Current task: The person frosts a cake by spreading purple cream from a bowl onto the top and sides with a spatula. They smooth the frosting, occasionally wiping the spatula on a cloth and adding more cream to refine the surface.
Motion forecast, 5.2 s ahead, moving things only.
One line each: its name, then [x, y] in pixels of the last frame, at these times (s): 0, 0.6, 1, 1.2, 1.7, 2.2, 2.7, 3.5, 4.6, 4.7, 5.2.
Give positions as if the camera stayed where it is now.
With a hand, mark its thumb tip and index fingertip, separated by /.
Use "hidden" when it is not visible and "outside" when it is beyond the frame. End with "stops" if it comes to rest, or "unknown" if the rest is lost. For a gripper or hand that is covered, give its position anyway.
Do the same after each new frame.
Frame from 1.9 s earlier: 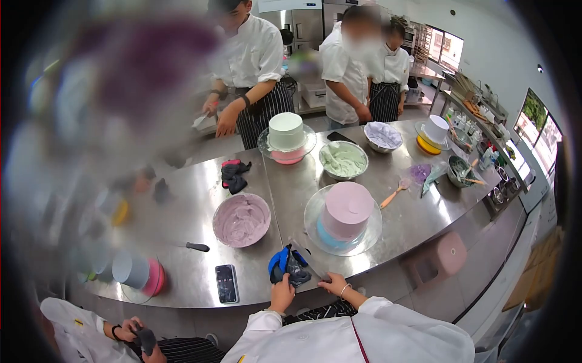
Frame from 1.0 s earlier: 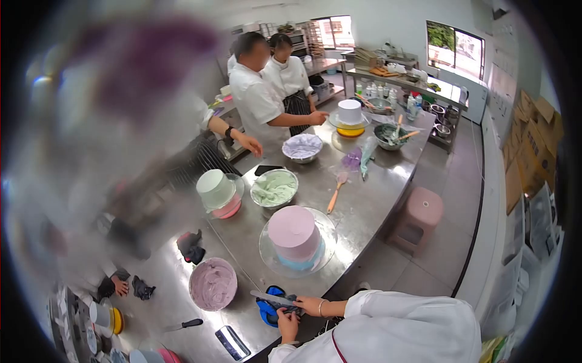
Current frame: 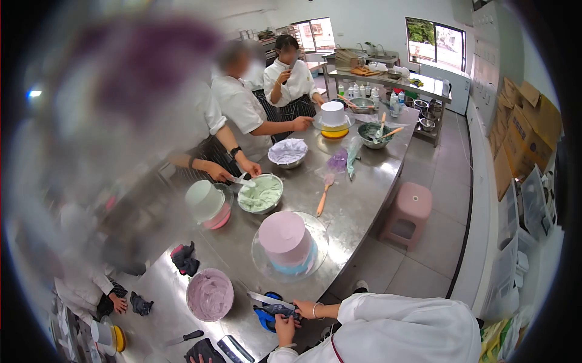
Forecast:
metal icing spatula with black handle: [276, 303] [277, 303] [280, 303] [284, 305] [285, 304] [285, 304] [284, 304] [290, 303] [426, 193] [430, 189] [324, 219]
smartphone in light blue case: [236, 350] [236, 350] [236, 350] [236, 350] [236, 350] [236, 350] [236, 350] [236, 350] [376, 199] [374, 190] [372, 195]
left hand: [290, 317]/[284, 316] [291, 316]/[286, 316] [291, 317]/[286, 317] [275, 328]/[270, 328] [263, 336]/[259, 336] [291, 317]/[288, 317] [290, 317]/[287, 317] [257, 336]/[239, 339] [380, 212]/[366, 194] [379, 201]/[368, 185] [352, 264]/[350, 263]
right hand: [296, 310]/[293, 304] [297, 310]/[297, 305] [301, 310]/[297, 303] [305, 311]/[300, 303] [306, 311]/[302, 304] [306, 311]/[302, 303] [306, 310]/[303, 303] [306, 306]/[303, 302] [428, 207]/[428, 205] [433, 203]/[433, 201] [354, 218]/[352, 217]

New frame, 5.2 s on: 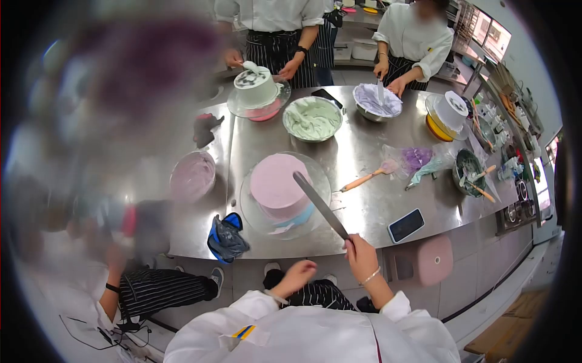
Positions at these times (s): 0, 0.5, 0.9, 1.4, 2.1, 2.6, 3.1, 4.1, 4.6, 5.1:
metal icing spatula with black handle: [326, 211] [303, 201] [291, 209] [278, 216] [206, 201] [292, 206] [239, 199] [249, 172] [250, 169] [224, 194]
pink-purple frosted cake on blue turntable: [283, 189] [284, 189] [283, 191] [284, 191] [289, 192] [275, 190] [249, 190] [264, 206] [261, 208] [261, 195]
left hand: [312, 268]/[314, 264] [249, 216]/[258, 213] [257, 235]/[260, 223] [256, 240]/[255, 221] [254, 239]/[267, 230] [254, 243]/[254, 220] [260, 244]/[261, 227] [262, 228]/[265, 222] [253, 230]/[264, 221] [234, 242]/[240, 234]
right hand: [350, 243]/[351, 240] [313, 229]/[317, 230] [297, 237]/[300, 237] [279, 236]/[282, 238] [221, 222]/[218, 210] [294, 247]/[295, 233] [265, 219]/[268, 213] [250, 202]/[249, 197] [252, 198]/[254, 195] [243, 186]/[236, 181]

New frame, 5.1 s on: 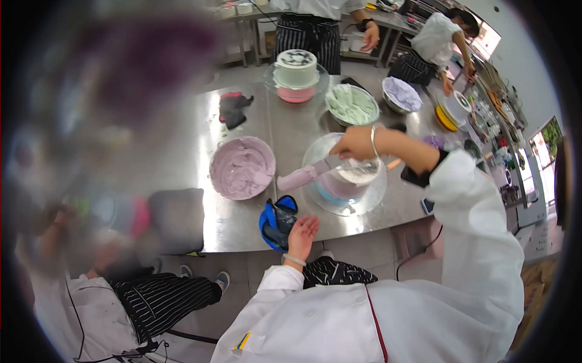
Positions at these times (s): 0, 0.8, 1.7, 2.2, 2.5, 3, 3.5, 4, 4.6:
metal icing spatula with black handle: [316, 170] [330, 208] [359, 153] [366, 143] [333, 181] [274, 206] [339, 180] [349, 153] [344, 167]
left hand: [302, 225]/[305, 216] [266, 215]/[262, 204] [323, 205]/[317, 199] [303, 202]/[318, 200] [303, 206]/[315, 201] [252, 233]/[251, 229] [316, 205]/[311, 196] [329, 216]/[329, 206] [305, 205]/[307, 198]
right hand: [343, 160]/[330, 156] [369, 225]/[354, 212] [353, 181]/[349, 177] [369, 175]/[365, 171] [360, 173]/[349, 172] [299, 228]/[285, 212] [372, 211]/[361, 192] [336, 173]/[336, 171] [353, 174]/[351, 171]

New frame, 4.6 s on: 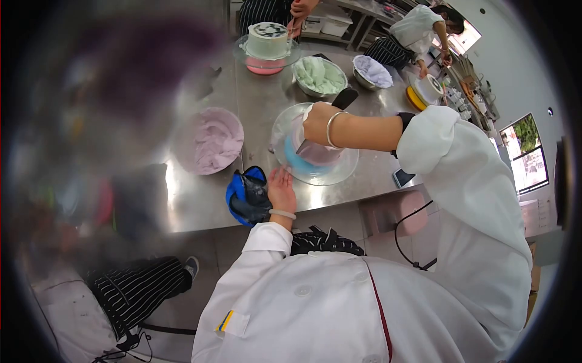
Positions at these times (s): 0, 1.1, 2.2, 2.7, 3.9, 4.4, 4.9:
metal icing spatula with black handle: [318, 129] [228, 151] [334, 78] [325, 104] [338, 147] [215, 155] [285, 192]
pink-purple frosted cake on blue turntable: [317, 145] [312, 132] [320, 138] [313, 146] [316, 140] [321, 138] [321, 138]
left hand: [275, 173]/[276, 167] [242, 192]/[247, 188] [293, 167]/[293, 163] [305, 181]/[301, 173] [272, 169]/[275, 164] [211, 205]/[206, 199] [220, 183]/[215, 172]
right hand: [328, 137]/[325, 133] [260, 169]/[249, 155] [312, 99]/[308, 95] [307, 128]/[305, 122] [343, 133]/[339, 131] [246, 175]/[235, 162] [321, 213]/[307, 196]

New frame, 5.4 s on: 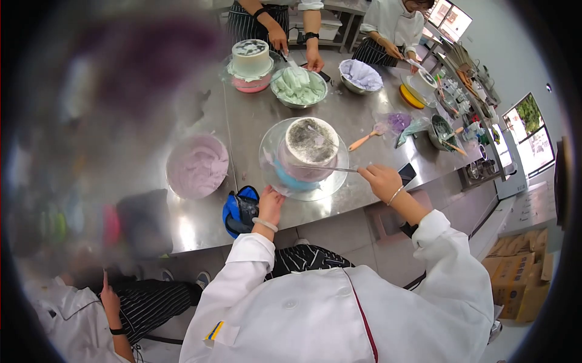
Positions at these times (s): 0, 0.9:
metal icing spatula with black handle: [332, 169] [337, 192]
left hand: [277, 193]/[273, 183] [290, 204]/[287, 195]
right hand: [371, 178]/[363, 171] [351, 218]/[347, 218]

